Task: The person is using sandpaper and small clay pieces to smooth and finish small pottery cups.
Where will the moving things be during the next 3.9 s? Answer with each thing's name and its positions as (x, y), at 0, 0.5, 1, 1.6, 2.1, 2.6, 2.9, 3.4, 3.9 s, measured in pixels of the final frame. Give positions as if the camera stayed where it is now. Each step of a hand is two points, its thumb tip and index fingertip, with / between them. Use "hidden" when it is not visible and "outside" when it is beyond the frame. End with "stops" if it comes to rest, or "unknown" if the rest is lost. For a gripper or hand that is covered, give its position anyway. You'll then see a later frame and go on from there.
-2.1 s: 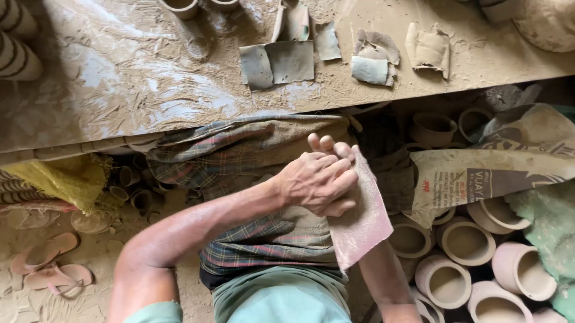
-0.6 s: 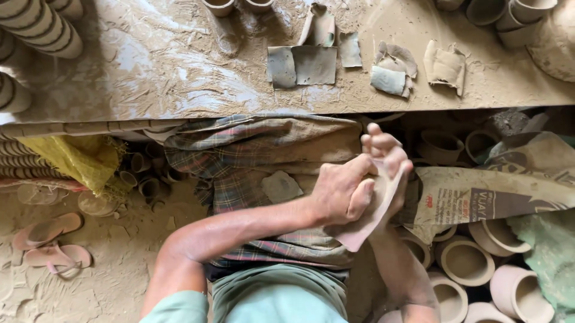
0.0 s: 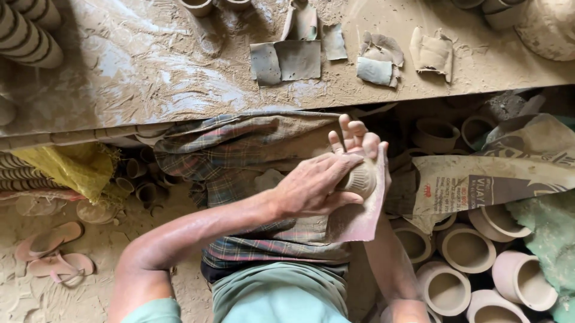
small ribbed clay cup: (359, 179) (350, 178) (360, 173) (361, 177) (364, 181) (369, 180) (363, 181) (370, 183) (367, 184)
large pink sandpaper sheet: (361, 203) (371, 186) (374, 169) (373, 169) (376, 172) (392, 174) (372, 168) (377, 166) (372, 163)
left hand: (359, 203)/(360, 158) (352, 186)/(358, 167) (365, 194)/(359, 153) (362, 196)/(356, 153) (362, 204)/(360, 162) (366, 202)/(364, 159) (361, 194)/(356, 163) (368, 205)/(370, 163) (361, 208)/(362, 163)
right hand: (387, 142)/(369, 155) (417, 168)/(399, 134) (382, 169)/(370, 133) (388, 180)/(374, 138) (381, 185)/(371, 146) (395, 188)/(386, 162) (403, 195)/(378, 157) (406, 175)/(388, 146) (391, 183)/(379, 143)

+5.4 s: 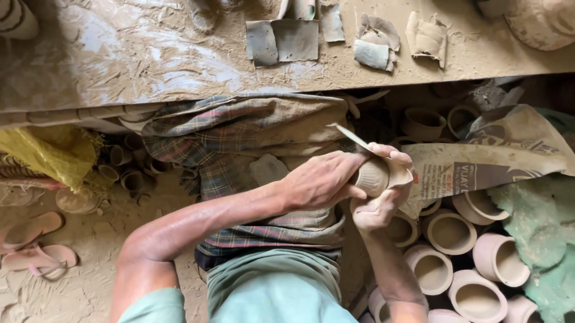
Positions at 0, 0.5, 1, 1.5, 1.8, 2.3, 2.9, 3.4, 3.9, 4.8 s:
small ribbed clay cup: (371, 177) (378, 176) (370, 171) (371, 166) (371, 177) (376, 184) (379, 180) (391, 174) (387, 186) (396, 179)
large pink sandpaper sheet: (382, 161) (370, 146) (368, 142) (377, 146) (371, 159) (381, 163) (384, 162) (396, 155) (391, 166) (402, 157)
left hand: (363, 197)/(367, 156) (373, 195)/(372, 152) (367, 194)/(363, 148) (368, 187)/(360, 141) (363, 179)/(370, 167) (368, 210)/(369, 168) (375, 185)/(381, 165) (372, 193)/(390, 160) (362, 192)/(382, 165) (371, 182)/(397, 160)
right hand: (396, 192)/(393, 151) (413, 180)/(402, 138) (404, 178)/(385, 142) (397, 173)/(391, 135) (375, 197)/(393, 158) (400, 200)/(396, 164) (391, 202)/(412, 162) (418, 187)/(419, 152) (407, 209)/(411, 170) (423, 194)/(432, 158)

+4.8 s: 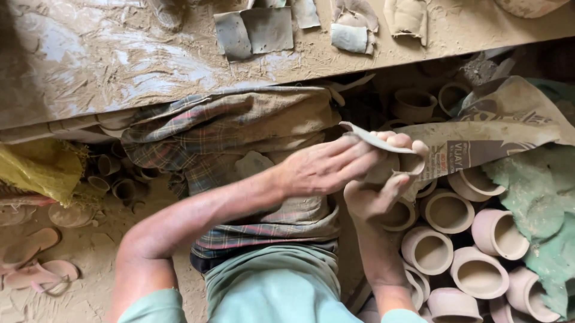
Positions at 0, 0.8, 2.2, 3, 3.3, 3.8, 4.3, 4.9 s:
small ribbed clay cup: (380, 168) (380, 164) (357, 175) (363, 179) (359, 183) (371, 179) (363, 180) (340, 136)
large pink sandpaper sheet: (385, 145) (384, 144) (345, 153) (362, 157) (353, 156) (368, 154) (361, 152) (357, 141)
left hand: (356, 172)/(379, 149) (358, 178)/(379, 150) (349, 179)/(359, 168) (353, 199)/(355, 155) (351, 181)/(359, 181) (339, 181)/(366, 158) (341, 195)/(362, 159) (333, 154)/(339, 113)
right hand: (407, 181)/(415, 143) (407, 181)/(398, 147) (353, 191)/(366, 157) (378, 206)/(389, 166) (364, 211)/(377, 170) (392, 197)/(385, 159) (385, 202)/(377, 162) (355, 169)/(365, 121)

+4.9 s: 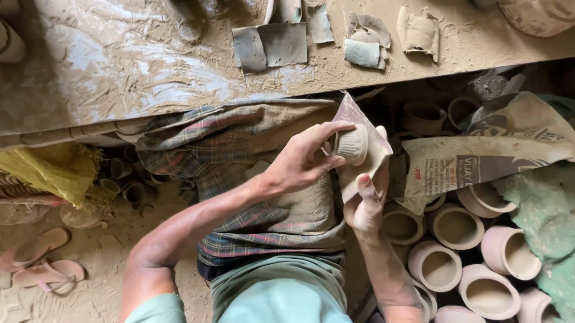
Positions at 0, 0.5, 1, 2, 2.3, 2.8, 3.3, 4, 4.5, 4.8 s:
small ribbed clay cup: (351, 144) (331, 139) (292, 118) (354, 109) (350, 117) (345, 117) (302, 114) (292, 131) (287, 123) (297, 125)
large pink sandpaper sheet: (368, 151) (362, 163) (327, 185) (392, 137) (386, 135) (370, 151) (289, 220) (295, 215) stops
small grey-green sandpaper piece: (257, 171) (257, 171) (257, 171) (257, 171) (257, 171) (257, 171) (257, 171) (307, 144) (338, 126) (322, 119)
left hand: (343, 162)/(351, 122) (332, 159)/(333, 118) (282, 121)/(296, 95) (356, 129)/(350, 82) (351, 132)/(348, 94) (347, 130)/(349, 98) (294, 117)/(306, 94) (269, 118)/(303, 124) (263, 107)/(297, 110) (278, 109)/(310, 111)
right hand: (365, 179)/(377, 130) (389, 170)/(378, 144) (361, 182)/(342, 160) (420, 141)/(416, 122) (406, 142)/(416, 115) (390, 144)/(396, 130) (313, 211)/(304, 191) (276, 180)/(280, 173) (359, 143)/(361, 147) (341, 143)/(350, 143)

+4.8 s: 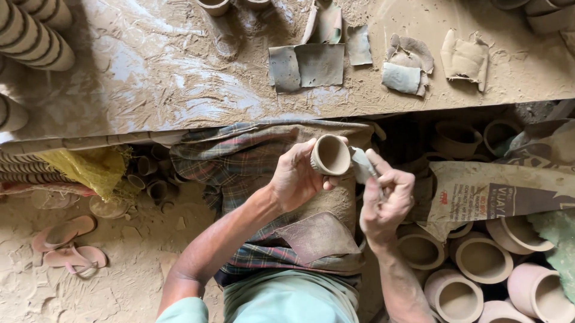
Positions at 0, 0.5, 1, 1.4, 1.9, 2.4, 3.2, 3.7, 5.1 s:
small ribbed clay cup: (331, 155) (335, 156) (340, 155) (340, 152) (344, 150) (345, 150) (319, 156) (350, 195) (350, 212)
large pink sandpaper sheet: (318, 239) (318, 239) (318, 239) (318, 239) (318, 239) (318, 239) (318, 239) (358, 217) (421, 225)
small grey-green sandpaper piece: (364, 167) (391, 161) (353, 164) (384, 162) (378, 168) (384, 169) (321, 180) (292, 186) (292, 186)
left hand: (313, 137)/(345, 141) (321, 138)/(348, 143) (333, 143)/(350, 141) (327, 138)/(344, 129) (326, 142)/(350, 145) (323, 146)/(348, 138) (293, 146)/(323, 141) (339, 208)/(351, 192) (341, 233)/(345, 217)
right hand: (375, 176)/(384, 177) (400, 177)/(409, 143) (349, 182)/(347, 154) (408, 167)/(394, 146) (400, 173)/(386, 148) (403, 177)/(397, 146) (342, 228)/(358, 203) (387, 211)/(378, 205) (447, 179)/(422, 196)

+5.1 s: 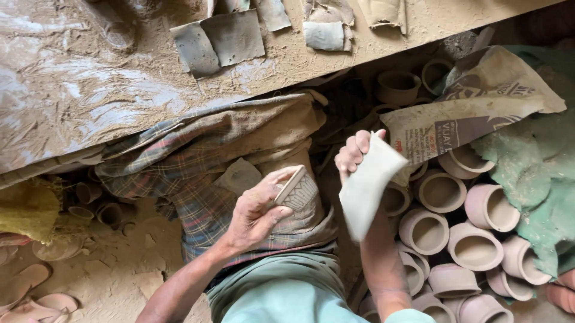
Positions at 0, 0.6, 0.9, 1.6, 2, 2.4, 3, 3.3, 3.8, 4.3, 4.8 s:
small ribbed clay cup: (297, 189) (298, 155) (304, 161) (318, 163) (325, 165) (317, 161) (293, 148) (298, 142) (307, 141) (307, 134) (303, 133)
large pink sandpaper sheet: (369, 182) (319, 166) (321, 180) (332, 186) (337, 182) (337, 186) (339, 168) (323, 167) (330, 160) (311, 161) (313, 137)
left hand: (292, 213)/(294, 195) (291, 164)/(299, 158) (295, 171)/(302, 166) (319, 180)/(329, 179) (315, 172)/(328, 166) (313, 188)/(324, 167) (279, 150)/(295, 140) (288, 152)/(301, 144) (303, 159)/(312, 152) (303, 152)/(308, 137) (304, 154)/(310, 144)
right hand: (386, 131)/(366, 153) (367, 156)/(345, 122) (353, 148)/(330, 137) (356, 133)/(343, 139) (353, 122)/(343, 137) (340, 122)/(341, 138) (380, 119)/(366, 130) (383, 136)/(350, 90) (363, 153)/(347, 111) (310, 177)/(328, 133) (322, 152)/(325, 108)

